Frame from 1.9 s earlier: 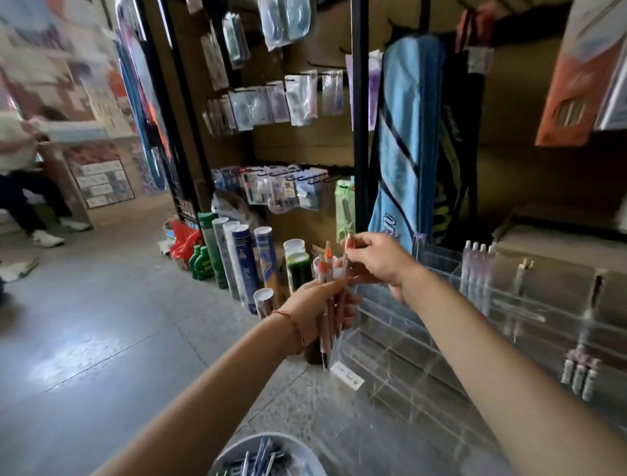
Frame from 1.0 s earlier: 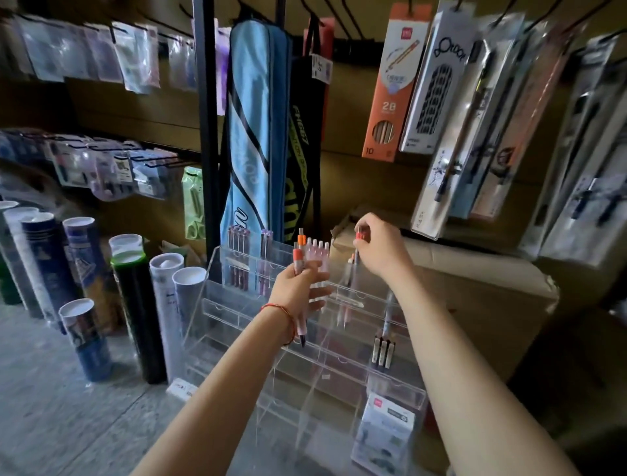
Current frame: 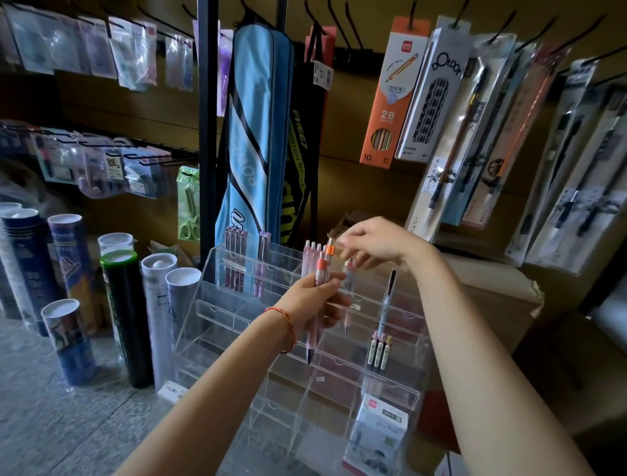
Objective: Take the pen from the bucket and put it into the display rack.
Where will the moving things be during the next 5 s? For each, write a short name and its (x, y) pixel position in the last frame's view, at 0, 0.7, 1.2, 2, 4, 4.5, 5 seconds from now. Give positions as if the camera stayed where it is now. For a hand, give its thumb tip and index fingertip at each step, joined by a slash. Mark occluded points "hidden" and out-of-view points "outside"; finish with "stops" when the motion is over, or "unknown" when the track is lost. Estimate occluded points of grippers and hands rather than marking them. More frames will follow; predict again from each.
pink pen with orange top: (322, 292) (379, 238) (363, 280) (359, 304) hidden hidden hidden
pink pen with orange-red top: (315, 312) (306, 313) (319, 317) (320, 286) hidden hidden hidden
left hand: (338, 279)/(348, 278) (331, 282)/(339, 289) (327, 287)/(338, 298) (326, 270)/(340, 263) unknown
right hand: (343, 240)/(337, 248) (393, 198)/(392, 205) (370, 236)/(372, 236) (327, 249)/(326, 253) outside outside outside

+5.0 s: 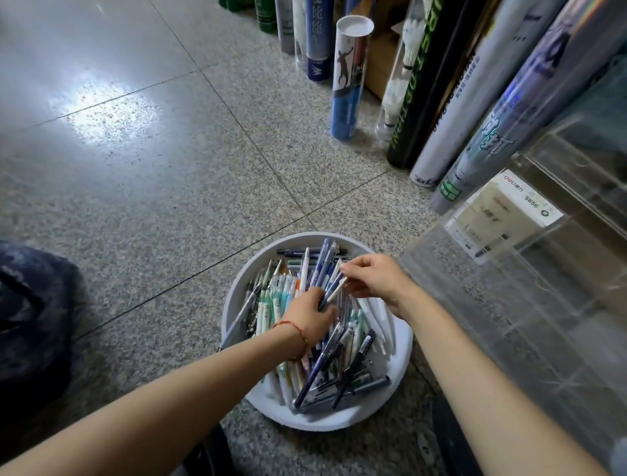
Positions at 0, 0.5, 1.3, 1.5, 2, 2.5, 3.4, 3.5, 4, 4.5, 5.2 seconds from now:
dark blue pen with clear cap: (327, 268) (325, 271) (323, 258) (325, 259) (603, 186) hidden hidden hidden hidden outside outside
dark blue pen with clear cap: (319, 265) (319, 265) (320, 260) (321, 257) outside hidden hidden hidden hidden hidden hidden
light blue pen with cream clip: (330, 296) (283, 291) (270, 278) (265, 259) (562, 189) hidden hidden hidden hidden hidden hidden
left hand: (335, 301)/(332, 304) (290, 298)/(286, 304) (278, 279)/(277, 299) (280, 248)/(293, 268) outside unknown
right hand: (338, 267)/(339, 273) (339, 252)/(343, 263) (323, 247)/(334, 246) (321, 246)/(324, 250) outside unknown

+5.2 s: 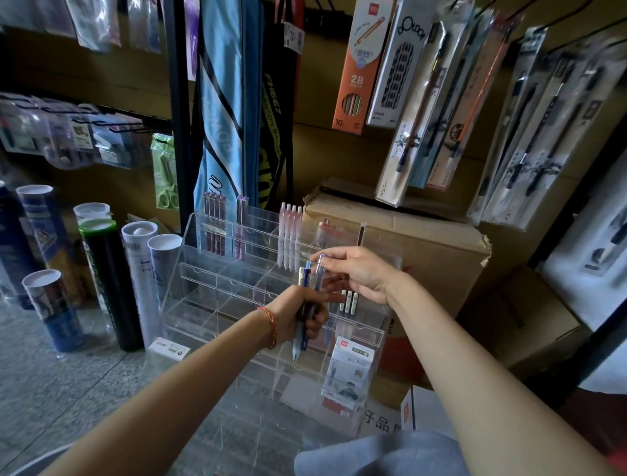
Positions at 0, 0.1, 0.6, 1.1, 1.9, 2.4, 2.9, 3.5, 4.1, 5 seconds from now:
dark blue pen with clear cap: (312, 299) (318, 292) (335, 256) (325, 297) (325, 316) stops
light blue pen with cream clip: (300, 310) (299, 309) (297, 305) (287, 311) (285, 297) (303, 275) (342, 250) (322, 276) (346, 244) (361, 302)
left hand: (328, 299)/(346, 304) (327, 293)/(342, 300) (320, 295)/(325, 279) (307, 314)/(311, 293) (303, 292)/(314, 287) (307, 275)/(313, 283) (309, 303)/(318, 273) (304, 303)/(316, 272) (307, 307)/(320, 271) (329, 320)/(344, 279)
right hand: (320, 263)/(309, 261) (328, 263)/(315, 260) (345, 230)/(341, 224) (325, 274)/(320, 271) (311, 255)/(303, 251) (314, 254)/(312, 253) (353, 227)/(351, 218) (331, 256)/(325, 251) (365, 217)/(358, 214) (360, 290)/(356, 290)

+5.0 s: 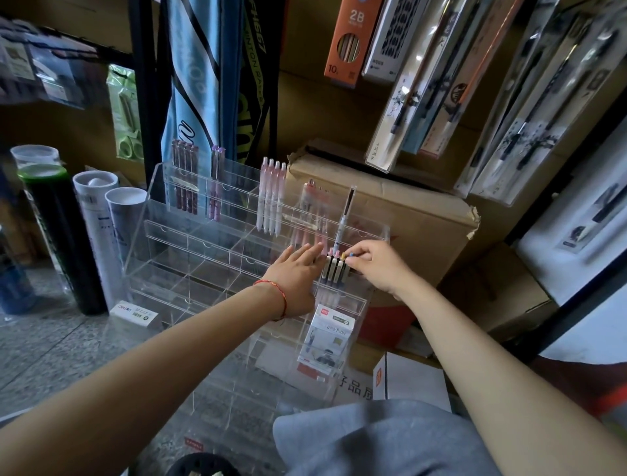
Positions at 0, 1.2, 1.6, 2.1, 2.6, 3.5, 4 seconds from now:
left hand: (311, 287)/(329, 246) (272, 261)/(294, 233) (35, 381)/(54, 348) outside outside outside outside
right hand: (345, 258)/(341, 258) (334, 243)/(337, 216) (125, 386)/(142, 359) outside outside/(15, 453) outside/(6, 453) outside

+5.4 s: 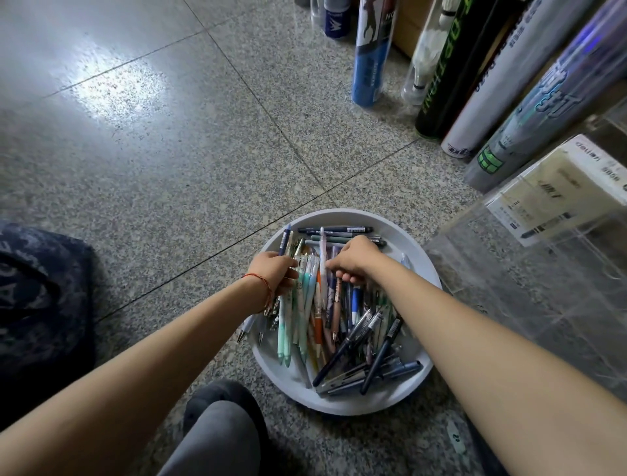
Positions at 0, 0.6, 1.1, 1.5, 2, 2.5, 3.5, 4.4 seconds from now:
light blue pen with cream clip: (278, 260) (243, 271) (262, 285) (241, 253) hidden hidden hidden hidden
gray pen with black tip: (323, 263) (323, 263) (323, 263) (326, 267) outside hidden hidden hidden
gray pen with black tip: hidden hidden hidden (248, 285) (524, 243) hidden outside hidden
left hand: (290, 264)/(296, 267) (255, 279)/(258, 282) (264, 295)/(259, 296) (264, 260)/(257, 268) outside unknown
right hand: (327, 266)/(333, 272) (344, 258)/(340, 258) (346, 257)/(339, 265) (330, 241)/(322, 248) outside unknown

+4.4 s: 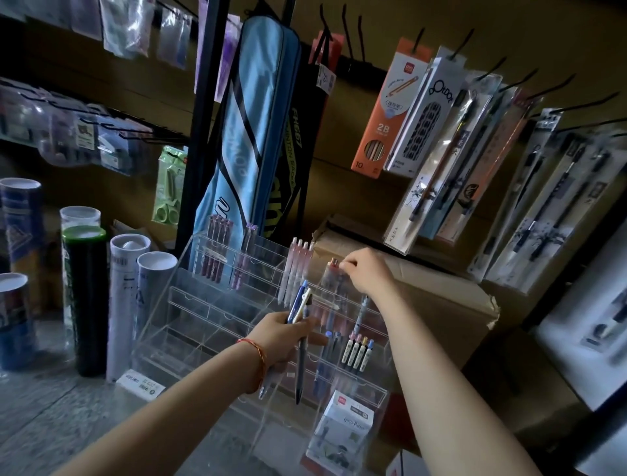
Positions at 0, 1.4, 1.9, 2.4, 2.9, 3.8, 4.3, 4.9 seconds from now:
light blue pen with cream clip: (286, 334) (295, 323) (305, 321) (392, 314) (411, 322) (373, 360) hidden hidden
gray pen with black tip: (302, 353) (348, 277) (331, 278) (331, 278) (331, 278) (331, 278) (331, 278) hidden
left hand: (316, 316)/(320, 327) (305, 297)/(322, 313) (315, 286)/(324, 309) (360, 312)/(361, 327) (344, 362)/(359, 326) (335, 368)/(360, 330) (228, 374)/(250, 344) outside
right hand: (343, 263)/(340, 272) (356, 244)/(363, 241) (339, 277)/(329, 279) (410, 301)/(409, 297) (423, 303)/(425, 296) (376, 364)/(369, 353) (337, 325)/(316, 318) outside

